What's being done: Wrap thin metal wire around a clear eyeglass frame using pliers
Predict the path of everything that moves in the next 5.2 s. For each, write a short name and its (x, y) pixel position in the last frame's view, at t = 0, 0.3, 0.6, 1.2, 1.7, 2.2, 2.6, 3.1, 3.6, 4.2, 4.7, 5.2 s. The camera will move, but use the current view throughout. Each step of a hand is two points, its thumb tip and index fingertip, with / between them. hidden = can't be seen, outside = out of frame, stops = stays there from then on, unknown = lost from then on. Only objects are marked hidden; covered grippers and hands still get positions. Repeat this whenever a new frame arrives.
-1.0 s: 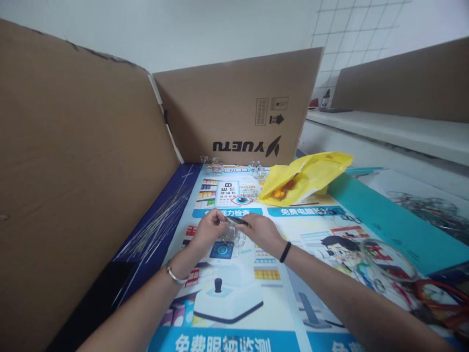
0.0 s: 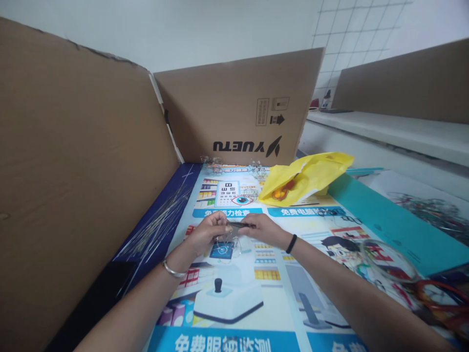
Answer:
left hand: (232, 229)/(225, 225) (232, 226)/(227, 223) (231, 222)/(228, 225) (228, 218)/(225, 224) (228, 219)/(225, 223) (229, 217)/(227, 220) (228, 217)/(225, 222) (231, 220)/(229, 225) (231, 221)/(227, 226) (230, 219)/(224, 225) (230, 221)/(227, 223) (232, 224)/(230, 228)
right hand: (239, 230)/(242, 233) (241, 224)/(246, 223) (242, 224)/(248, 223) (241, 224)/(248, 223) (240, 226)/(247, 224) (241, 223)/(246, 222) (242, 224)/(250, 222) (245, 225)/(252, 221) (244, 224)/(251, 222) (245, 225)/(250, 222) (243, 227)/(246, 223) (241, 226)/(244, 224)

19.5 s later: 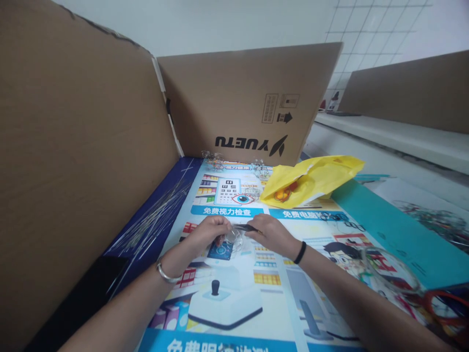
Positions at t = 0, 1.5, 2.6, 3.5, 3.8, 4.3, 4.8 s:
small dark pliers: (246, 228) (251, 224) (252, 215) (249, 221) (250, 221) (249, 221) (246, 226)
left hand: (234, 228)/(230, 233) (232, 228)/(227, 231) (239, 226)/(234, 221) (229, 222)/(232, 214) (229, 225)/(234, 218) (227, 229)/(232, 221) (233, 227)/(234, 223)
right hand: (247, 233)/(249, 231) (249, 231)/(252, 227) (252, 221)/(258, 220) (248, 227)/(255, 229) (249, 226)/(255, 227) (252, 227)/(259, 222) (254, 224)/(258, 227)

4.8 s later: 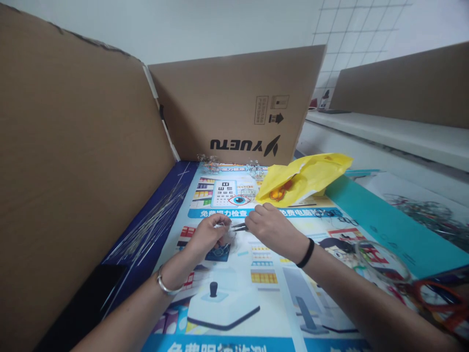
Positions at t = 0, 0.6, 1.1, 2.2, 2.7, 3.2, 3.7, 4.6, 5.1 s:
left hand: (229, 228)/(230, 225) (230, 229)/(231, 225) (235, 228)/(233, 222) (236, 231)/(238, 231) (235, 228)/(231, 229) (232, 227)/(230, 226) stops

